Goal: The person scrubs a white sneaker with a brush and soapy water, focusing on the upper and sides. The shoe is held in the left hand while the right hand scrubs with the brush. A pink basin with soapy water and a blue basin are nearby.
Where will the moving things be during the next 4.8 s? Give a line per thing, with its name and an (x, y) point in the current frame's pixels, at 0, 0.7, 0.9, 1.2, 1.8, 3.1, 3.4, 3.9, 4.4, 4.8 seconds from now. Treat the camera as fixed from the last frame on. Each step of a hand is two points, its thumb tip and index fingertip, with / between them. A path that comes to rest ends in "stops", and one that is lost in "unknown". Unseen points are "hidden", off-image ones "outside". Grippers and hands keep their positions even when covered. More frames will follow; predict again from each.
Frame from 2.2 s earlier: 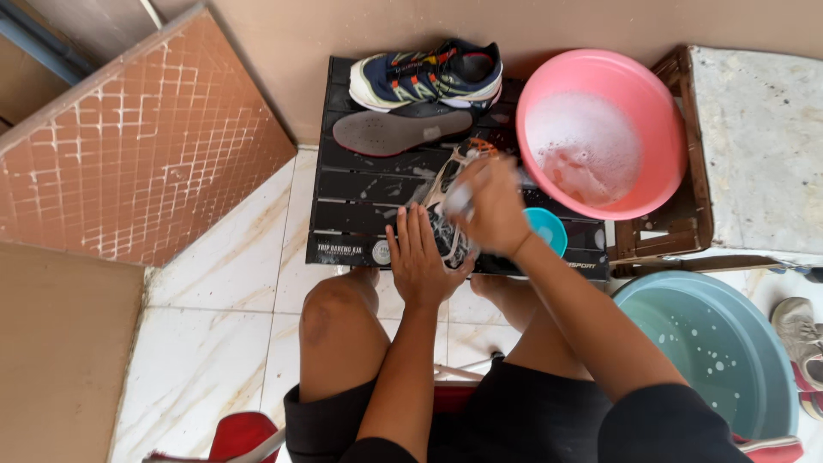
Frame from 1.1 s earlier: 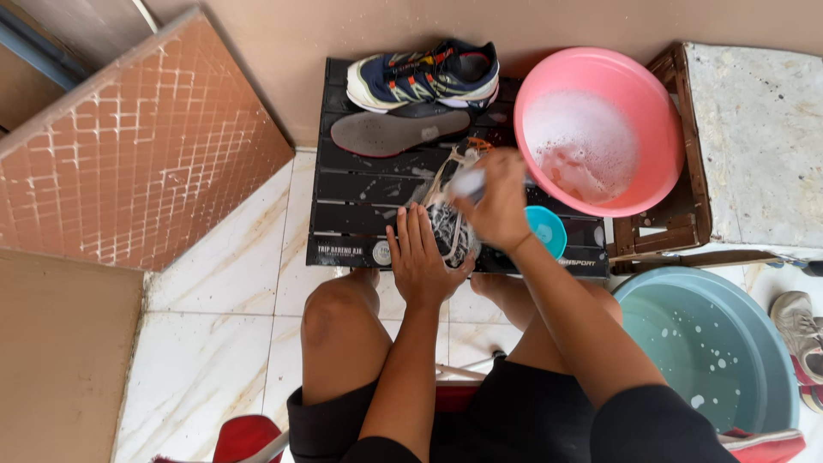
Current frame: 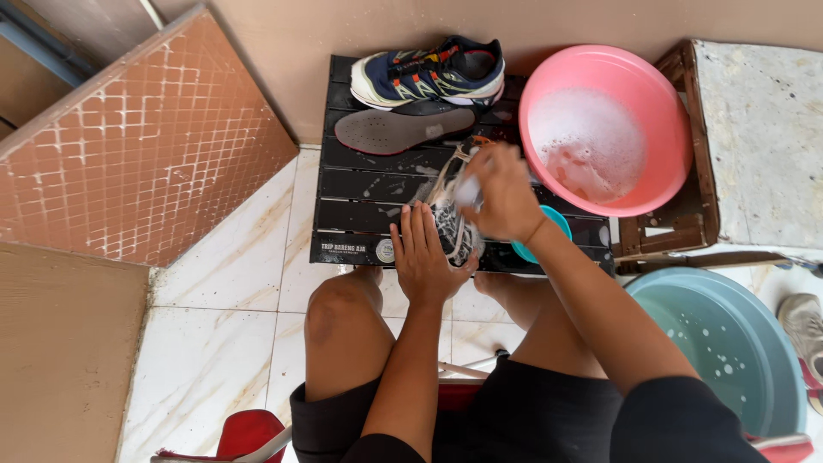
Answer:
small white scrub brush: (468, 192) (466, 193) (453, 211) (453, 213) (466, 187) (462, 195) (478, 174) (473, 184) (462, 195) (466, 192)
right hand: (462, 207)/(467, 180) (466, 209)/(468, 181) (453, 233)/(446, 201) (448, 233)/(447, 201) (456, 203)/(470, 173) (450, 212)/(458, 183) (469, 192)/(483, 164) (464, 197)/(476, 170) (452, 208)/(464, 185) (451, 209)/(468, 182)

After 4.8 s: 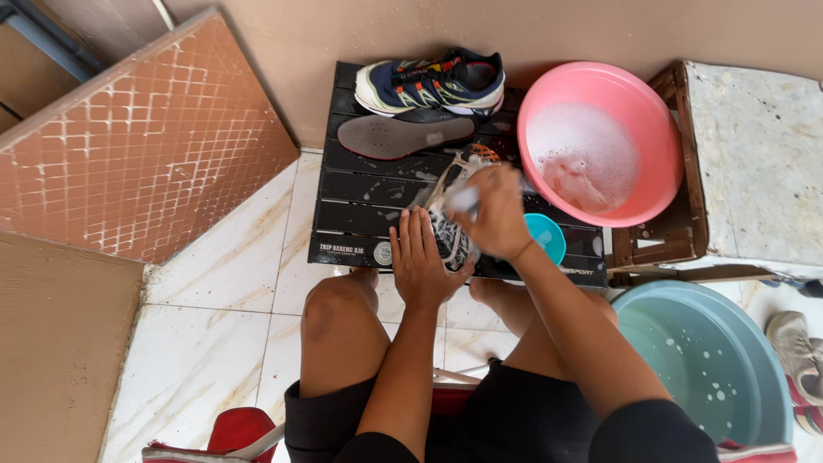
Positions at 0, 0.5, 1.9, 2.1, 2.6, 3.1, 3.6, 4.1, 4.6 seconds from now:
small white scrub brush: (464, 198) (481, 181) (493, 177) (464, 208) (476, 201) (489, 172) (480, 178) (460, 218) (487, 172)
left hand: (469, 256)/(425, 212) (469, 256)/(425, 210) (447, 243)/(436, 176) (451, 240)/(445, 176) (448, 239)/(445, 177) (449, 242)/(446, 177) (450, 251)/(445, 188) (447, 250)/(441, 184) (445, 257)/(447, 189)
right hand: (448, 214)/(466, 188) (473, 196)/(488, 169) (481, 198)/(497, 152) (462, 228)/(462, 192) (466, 216)/(470, 199) (480, 190)/(489, 161) (473, 196)/(479, 155) (460, 237)/(451, 210) (482, 200)/(484, 159)

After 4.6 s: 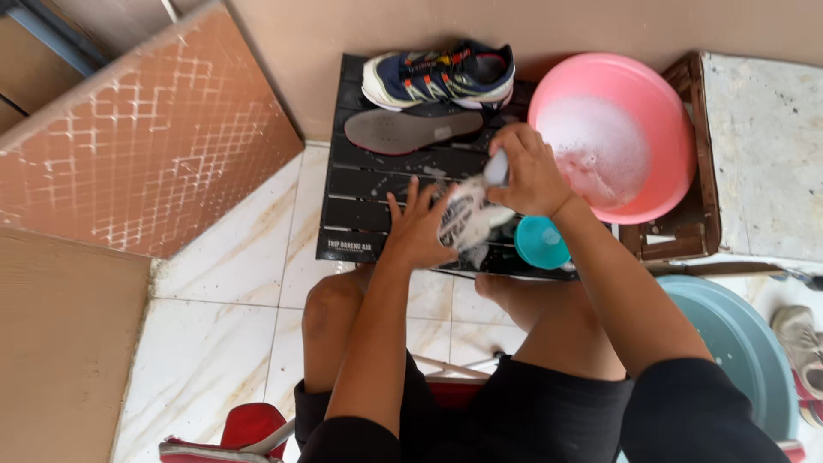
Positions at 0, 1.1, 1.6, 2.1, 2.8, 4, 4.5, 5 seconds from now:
small white scrub brush: (496, 167) (496, 199) (500, 193) (475, 238) (488, 197) (482, 189) (490, 182) (478, 218)
right hand: (491, 195)/(493, 154) (485, 221)/(499, 194) (491, 217)/(507, 193) (474, 264)/(478, 235) (485, 221)/(490, 193) (477, 208)/(481, 182) (485, 204)/(485, 178) (472, 238)/(471, 220)

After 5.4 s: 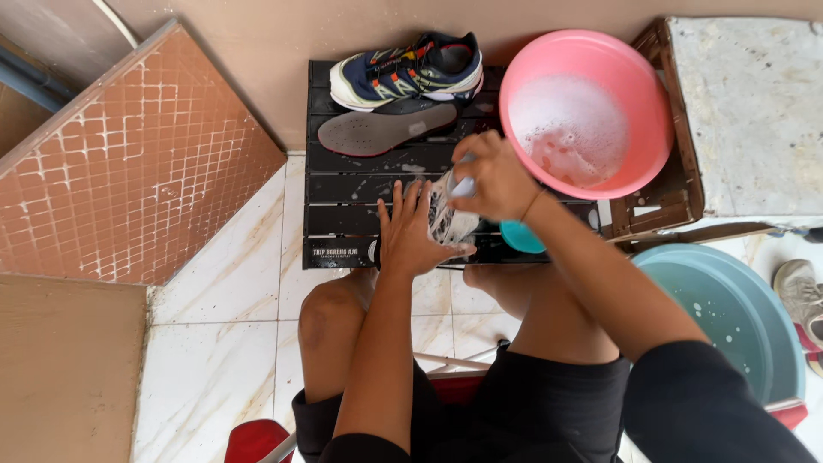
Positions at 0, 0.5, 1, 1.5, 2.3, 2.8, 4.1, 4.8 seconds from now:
small white scrub brush: (463, 184) (463, 183) (454, 217) (450, 211) (519, 167) (485, 172) (470, 169) (444, 227)
left hand: (470, 248)/(430, 182) (473, 251)/(432, 183) (471, 252)/(431, 187) (467, 248)/(432, 185) (462, 246)/(421, 198) (457, 244)/(417, 201) stops
right hand: (449, 208)/(464, 190) (458, 204)/(464, 185) (446, 238)/(451, 223) (440, 229)/(445, 210) (497, 170)/(525, 149) (467, 181)/(487, 165) (457, 181)/(474, 158) (441, 248)/(438, 219)

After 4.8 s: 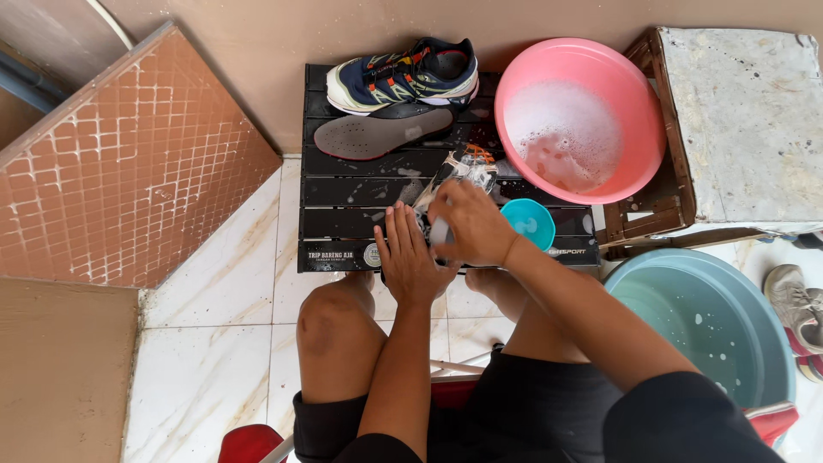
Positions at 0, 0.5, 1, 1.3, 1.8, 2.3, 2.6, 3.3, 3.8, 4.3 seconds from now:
soapy black and white sneaker: (441, 206) (439, 205) (442, 209) (441, 199) (447, 184) (440, 194) (430, 191) (434, 191) (436, 195) (436, 204)
small white scrub brush: (440, 231) (442, 233) (470, 170) (452, 230) (549, 158) (465, 191) (439, 196) (429, 192) (462, 170) (473, 165)
left hand: (454, 247)/(410, 207) (452, 245)/(407, 209) (457, 253)/(406, 209) (441, 252)/(404, 207) (461, 232)/(406, 197) (469, 238)/(399, 206) (466, 235)/(401, 209) (458, 239)/(404, 210) (462, 236)/(402, 206) (440, 244)/(398, 191)
right hand: (437, 253)/(434, 224) (435, 252)/(435, 224) (453, 186)/(475, 157) (438, 253)/(450, 219) (533, 166)/(564, 153) (448, 209)/(464, 172) (426, 209)/(442, 183) (416, 204)/(435, 176) (451, 185)/(471, 151) (450, 191)/(483, 137)

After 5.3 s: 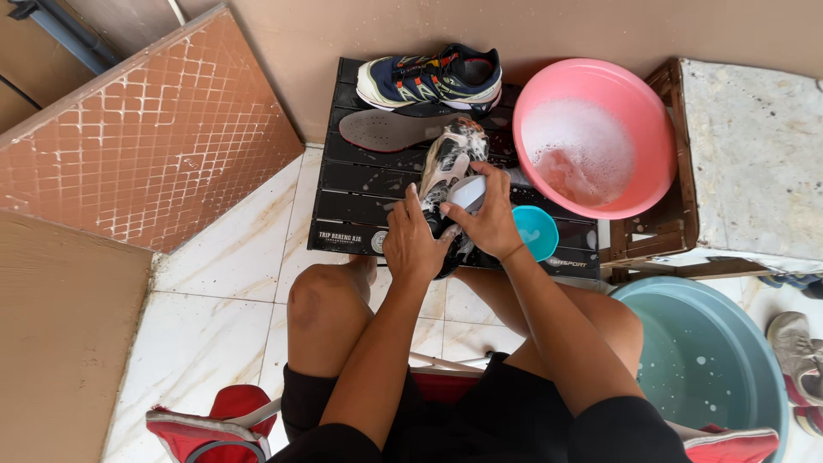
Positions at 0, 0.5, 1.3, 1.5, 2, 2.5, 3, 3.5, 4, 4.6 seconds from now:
soapy black and white sneaker: (445, 186) (430, 205) (415, 202) (429, 210) (437, 213) (433, 215) (433, 216) (439, 211) stops
small white scrub brush: (465, 194) (454, 189) (438, 184) (451, 199) (459, 189) (464, 193) (444, 185) (445, 204) (434, 199) (439, 207)
left hand: (454, 230)/(409, 187) (382, 203)/(420, 138) (430, 241)/(410, 160) (430, 240)/(416, 161) (433, 230)/(419, 148) (428, 231)/(424, 154) (431, 261)/(430, 166) (444, 255)/(442, 159) (439, 253)/(439, 159) (447, 254)/(445, 157)
right hand: (441, 205)/(473, 162) (430, 206)/(462, 161) (414, 210)/(440, 148) (427, 218)/(455, 169) (434, 193)/(470, 160) (441, 188)/(474, 173) (431, 203)/(447, 165) (427, 224)/(443, 182) (421, 211)/(430, 178) (427, 231)/(434, 197)

